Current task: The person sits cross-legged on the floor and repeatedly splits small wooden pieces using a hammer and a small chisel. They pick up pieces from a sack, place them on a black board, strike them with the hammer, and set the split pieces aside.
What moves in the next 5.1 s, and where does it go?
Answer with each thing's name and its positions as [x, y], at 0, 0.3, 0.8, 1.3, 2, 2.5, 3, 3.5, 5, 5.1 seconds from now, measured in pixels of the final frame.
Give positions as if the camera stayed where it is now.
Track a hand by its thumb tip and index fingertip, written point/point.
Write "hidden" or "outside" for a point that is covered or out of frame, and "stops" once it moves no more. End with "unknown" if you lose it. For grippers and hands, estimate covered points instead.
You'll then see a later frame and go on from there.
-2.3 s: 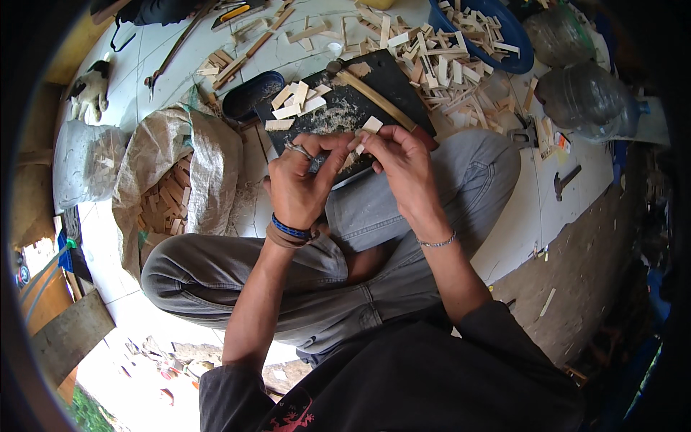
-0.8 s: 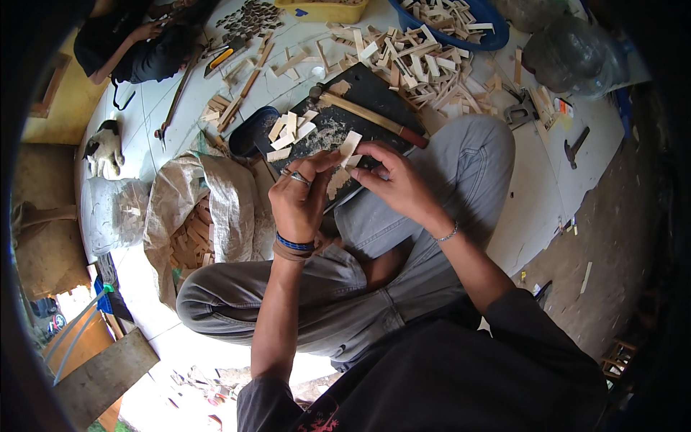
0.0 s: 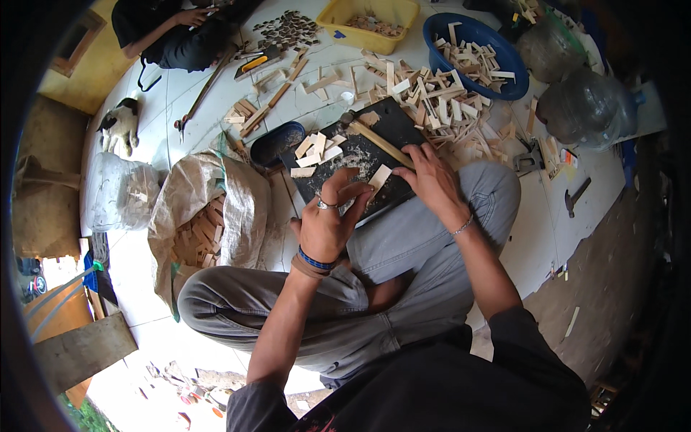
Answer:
wooden-handled hammer: [383, 145] [412, 128] [414, 202] [425, 202] [427, 196] [429, 158] [384, 158] [384, 154] [405, 135] [403, 133]
small joined wooden slat piece: [376, 183] [374, 184] [371, 189] [376, 184] [373, 186] [374, 182] [364, 175] [364, 173] [376, 178] [376, 181]
left hand: [367, 195]/[347, 169] [367, 194]/[345, 174] [373, 194]/[348, 182] [372, 192]/[349, 186] [369, 191]/[351, 186] [367, 193]/[361, 179] [349, 182]/[350, 172] [355, 183]/[349, 167] [378, 194]/[363, 174] [380, 195]/[367, 175]
right hand: [402, 168]/[409, 149] [438, 161]/[441, 152] [457, 239]/[444, 204] [462, 236]/[450, 204] [464, 234]/[452, 199] [415, 203]/[422, 178] [362, 193]/[369, 186] [363, 195]/[370, 186] [397, 160]/[399, 174] [391, 159]/[397, 173]

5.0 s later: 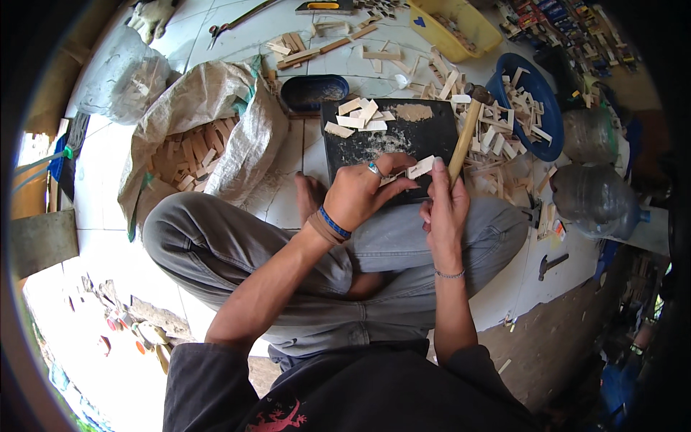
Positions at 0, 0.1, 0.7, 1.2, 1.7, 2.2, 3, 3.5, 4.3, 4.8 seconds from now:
wooden-handled hammer: [462, 146] [461, 143] [464, 144] [464, 141] [463, 141] [459, 141] [456, 140] [484, 170] [458, 206] [464, 205]
left hand: [411, 186]/[407, 161] [414, 188]/[411, 164] [413, 188]/[411, 151] [414, 185]/[411, 148] [417, 190]/[414, 159] [414, 190]/[415, 171] [406, 182]/[409, 171] [412, 184]/[414, 175] stops
right hand: [440, 163]/[432, 176] [435, 159]/[430, 174] [439, 158]/[433, 173] [438, 156]/[433, 173] [436, 158]/[432, 173] [432, 157]/[429, 173] [427, 159]/[422, 173] [480, 206]/[492, 173] [473, 253]/[485, 216] [469, 248]/[478, 210]

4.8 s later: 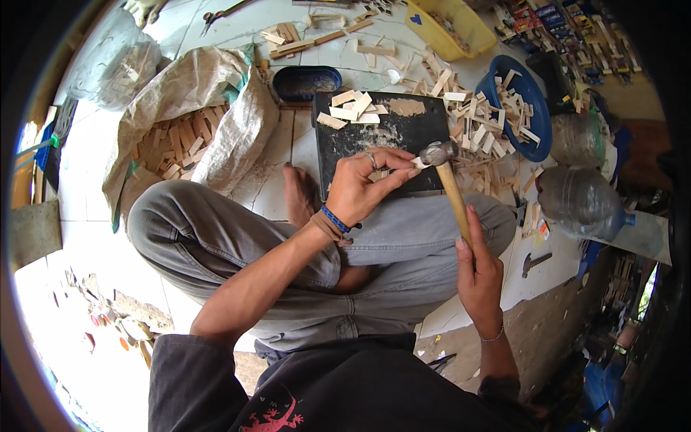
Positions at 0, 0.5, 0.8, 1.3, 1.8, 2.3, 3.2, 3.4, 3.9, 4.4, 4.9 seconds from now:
wooden-handled hammer: [455, 200] [446, 205] [445, 205] [447, 205] [446, 204] [456, 204] [472, 182] [457, 148] [448, 137] [448, 138] [472, 197]
left hand: [407, 174]/[409, 168] [409, 177]/[409, 170] [409, 177]/[410, 170] [411, 177]/[411, 169] [411, 176]/[408, 169] [411, 177]/[412, 169] [412, 177]/[413, 166] [413, 181]/[412, 159] [419, 191]/[413, 163] [416, 187]/[411, 168] [415, 185]/[410, 167]
right hand: [459, 243]/[469, 206] [452, 245]/[457, 210] [452, 245]/[456, 210] [452, 245]/[458, 210] [454, 245]/[458, 207] [462, 245]/[468, 209] [468, 221]/[480, 193] [442, 177]/[438, 181] [433, 163]/[430, 179] [433, 164]/[429, 179] [474, 234]/[483, 197]

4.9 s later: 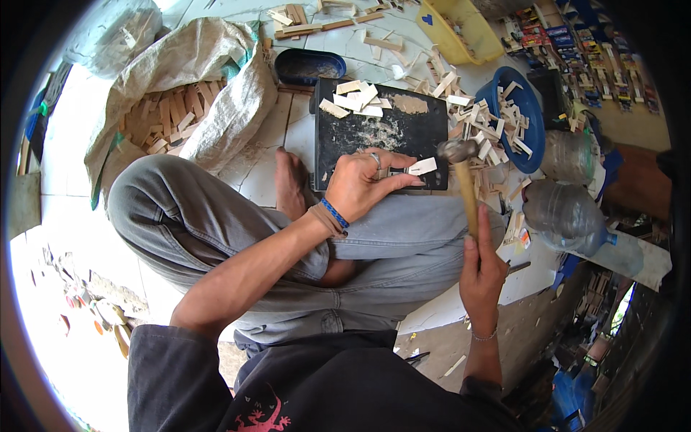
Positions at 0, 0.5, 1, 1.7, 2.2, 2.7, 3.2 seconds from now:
wooden-handled hammer: [469, 201] [449, 209] [461, 207] [439, 136] [435, 136] [440, 208] [461, 213]
left hand: [413, 183]/[409, 164] [413, 183]/[409, 166] [411, 180]/[407, 162] [402, 177]/[405, 162] [398, 175]/[402, 167] [405, 180]/[409, 169] [406, 181]/[410, 169]
right hand: [467, 237]/[480, 202] [456, 245]/[469, 213] [458, 240]/[470, 211] [420, 157]/[410, 173] [417, 157]/[412, 168] [445, 246]/[458, 214] [448, 246]/[470, 218]

